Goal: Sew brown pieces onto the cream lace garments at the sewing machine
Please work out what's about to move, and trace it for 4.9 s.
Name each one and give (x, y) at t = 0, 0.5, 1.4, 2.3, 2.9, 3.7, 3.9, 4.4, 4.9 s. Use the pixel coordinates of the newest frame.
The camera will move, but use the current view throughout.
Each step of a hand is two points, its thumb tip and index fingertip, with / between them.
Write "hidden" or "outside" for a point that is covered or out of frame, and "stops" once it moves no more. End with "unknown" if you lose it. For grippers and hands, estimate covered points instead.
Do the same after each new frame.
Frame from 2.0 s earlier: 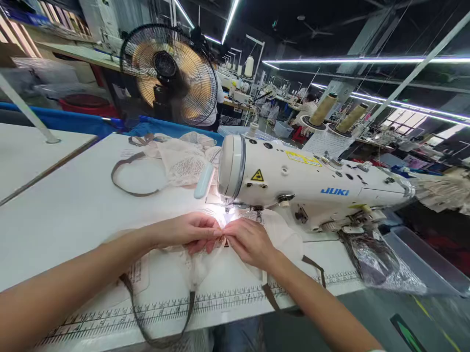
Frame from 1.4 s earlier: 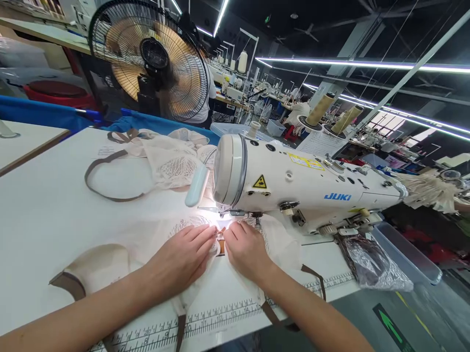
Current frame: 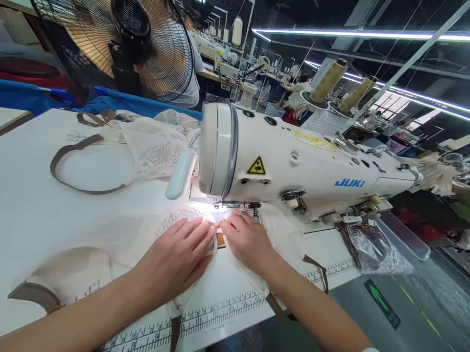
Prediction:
cream lace bra with brown straps: (214, 233) (214, 232) (215, 233) (215, 232) (214, 232) (216, 230) (216, 230) (215, 230) (207, 210)
small brown ribbon bow: (218, 225) (219, 224) (220, 225) (218, 226) (217, 225) (221, 223) (220, 222) (218, 221) (217, 206)
left hand: (207, 251)/(218, 234) (209, 250)/(218, 233) (205, 250)/(217, 237) (206, 250)/(218, 237) (210, 251)/(217, 234) (211, 248)/(218, 233) (211, 248)/(219, 233) (209, 244)/(214, 231) (209, 225)/(210, 217)
right hand: (231, 226)/(227, 232) (223, 245)/(220, 231) (226, 223)/(227, 227) (223, 241)/(217, 226) (224, 239)/(219, 231) (230, 240)/(221, 224) (227, 243)/(221, 227) (229, 238)/(220, 227) (229, 218)/(223, 214)

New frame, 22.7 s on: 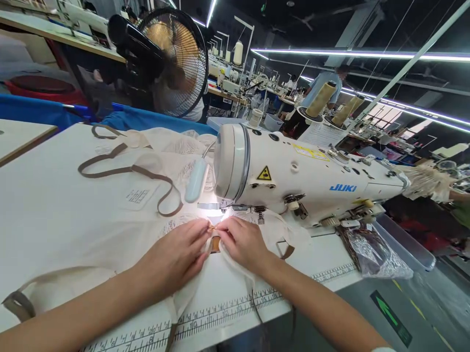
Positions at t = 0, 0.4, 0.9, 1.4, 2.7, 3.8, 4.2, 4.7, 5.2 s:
right hand: (221, 230)/(218, 236) (221, 229)/(218, 234) (222, 230)/(220, 235) (222, 230)/(219, 235) (228, 236)/(220, 238) (224, 241)/(221, 236) (225, 241)/(222, 237) (227, 239)/(222, 236) (227, 236)/(223, 229)

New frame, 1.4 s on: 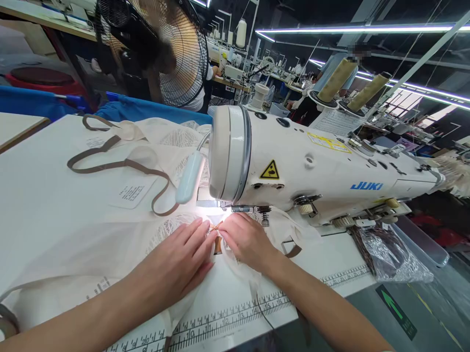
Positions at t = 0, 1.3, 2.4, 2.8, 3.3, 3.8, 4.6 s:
cream lace bra with brown straps: (215, 235) (214, 234) (214, 234) (214, 234) (215, 234) (217, 230) (216, 213)
small brown ribbon bow: (217, 227) (217, 226) (217, 226) (217, 226) (218, 226) (220, 221) (224, 208)
left hand: (207, 257)/(217, 237) (208, 251)/(211, 240) (208, 253)/(212, 237) (208, 254)/(212, 237) (207, 253)/(215, 239) (205, 248)/(217, 237) (215, 224)/(218, 218)
right hand: (223, 230)/(220, 235) (229, 238)/(220, 239) (225, 243)/(222, 237) (226, 243)/(223, 238) (227, 241)/(223, 237) (227, 236)/(223, 228) (234, 222)/(230, 215)

